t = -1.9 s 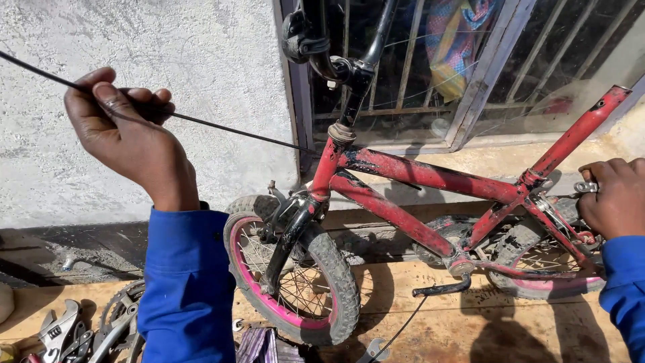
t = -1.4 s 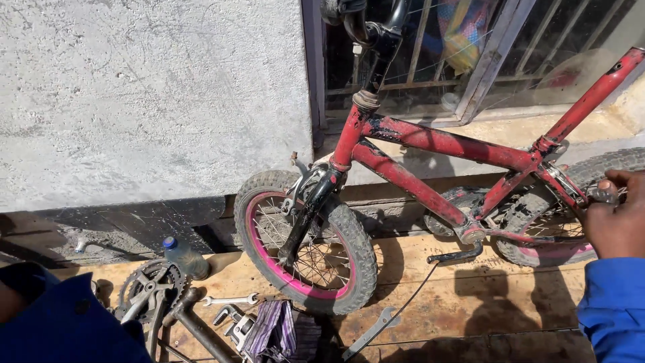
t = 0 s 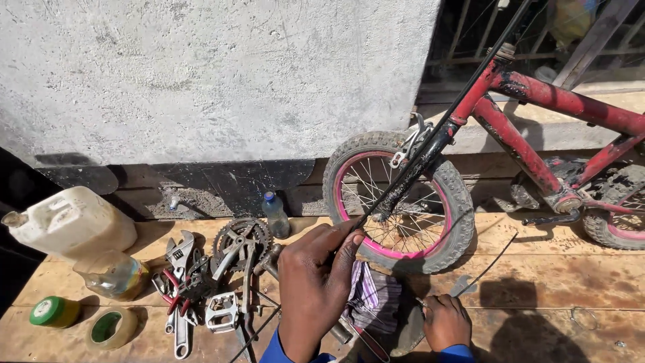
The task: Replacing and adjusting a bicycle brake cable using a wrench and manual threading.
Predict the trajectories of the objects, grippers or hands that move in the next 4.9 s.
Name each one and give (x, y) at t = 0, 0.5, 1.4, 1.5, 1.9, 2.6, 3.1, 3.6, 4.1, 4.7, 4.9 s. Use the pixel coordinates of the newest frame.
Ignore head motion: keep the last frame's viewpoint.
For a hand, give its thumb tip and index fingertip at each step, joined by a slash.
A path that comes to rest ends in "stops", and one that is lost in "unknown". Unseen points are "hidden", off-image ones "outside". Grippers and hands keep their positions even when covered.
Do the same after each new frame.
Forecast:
long black brake cable: (388, 194) (371, 188) (361, 57) (367, 31) outside outside outside (284, 47) outside outside outside
small silver wrench: (425, 309) (443, 313) stops
left hand: (361, 237)/(363, 220) (351, 231)/(346, 211) (352, 98)/(375, 94) (355, 64)/(379, 57) outside outside outside outside outside outside outside
right hand: (431, 314)/(429, 303) (474, 249)/(464, 243) outside outside outside outside outside outside outside outside outside

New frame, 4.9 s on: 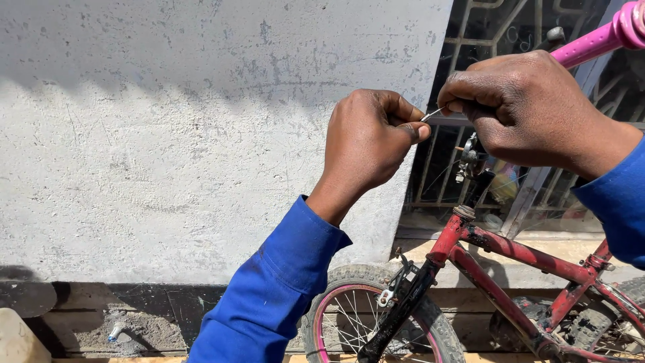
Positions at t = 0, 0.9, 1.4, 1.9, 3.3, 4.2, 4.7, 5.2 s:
long black brake cable: (423, 120) (425, 111) (390, 235) (344, 223) (366, 351) (339, 350) outside (354, 342)
left hand: (424, 131)/(422, 127) (425, 119)/(415, 118) (440, 131)/(449, 141) (445, 124)/(424, 125) (357, 270)/(366, 256) unknown
right hand: (475, 109)/(447, 111) (475, 108)/(446, 107) (487, 118)/(453, 114) (483, 109)/(452, 109) outside/(431, 313) outside outside outside

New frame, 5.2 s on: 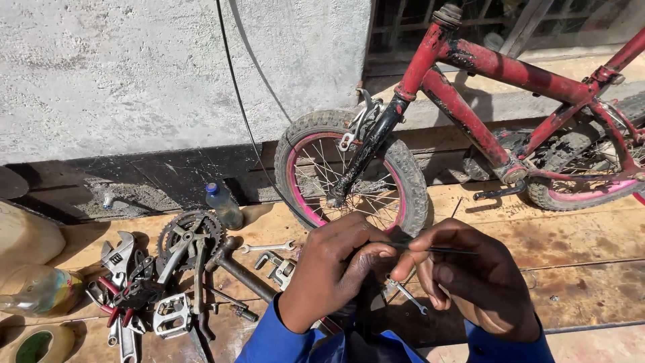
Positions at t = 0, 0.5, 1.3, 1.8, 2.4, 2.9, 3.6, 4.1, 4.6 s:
long black brake cable: (264, 171) (300, 245) (315, 247) (335, 232) (275, 232) (337, 253) (389, 258) (417, 287) (445, 270)
left hand: (384, 245)/(391, 251) (377, 239)/(389, 230) (366, 247)/(376, 234) (290, 235)/(304, 226) (241, 229)/(256, 218) (299, 256)/(307, 254) (368, 269)/(368, 261) (396, 293)/(390, 292) (430, 279)/(429, 277)
right hand: (436, 270)/(413, 246) (412, 236)/(394, 238) (473, 240)/(473, 232) (494, 241)/(479, 233) (428, 264)/(413, 263) (503, 251)/(491, 243) (613, 244)/(618, 240) (458, 286)/(461, 278) (467, 273)/(469, 266)

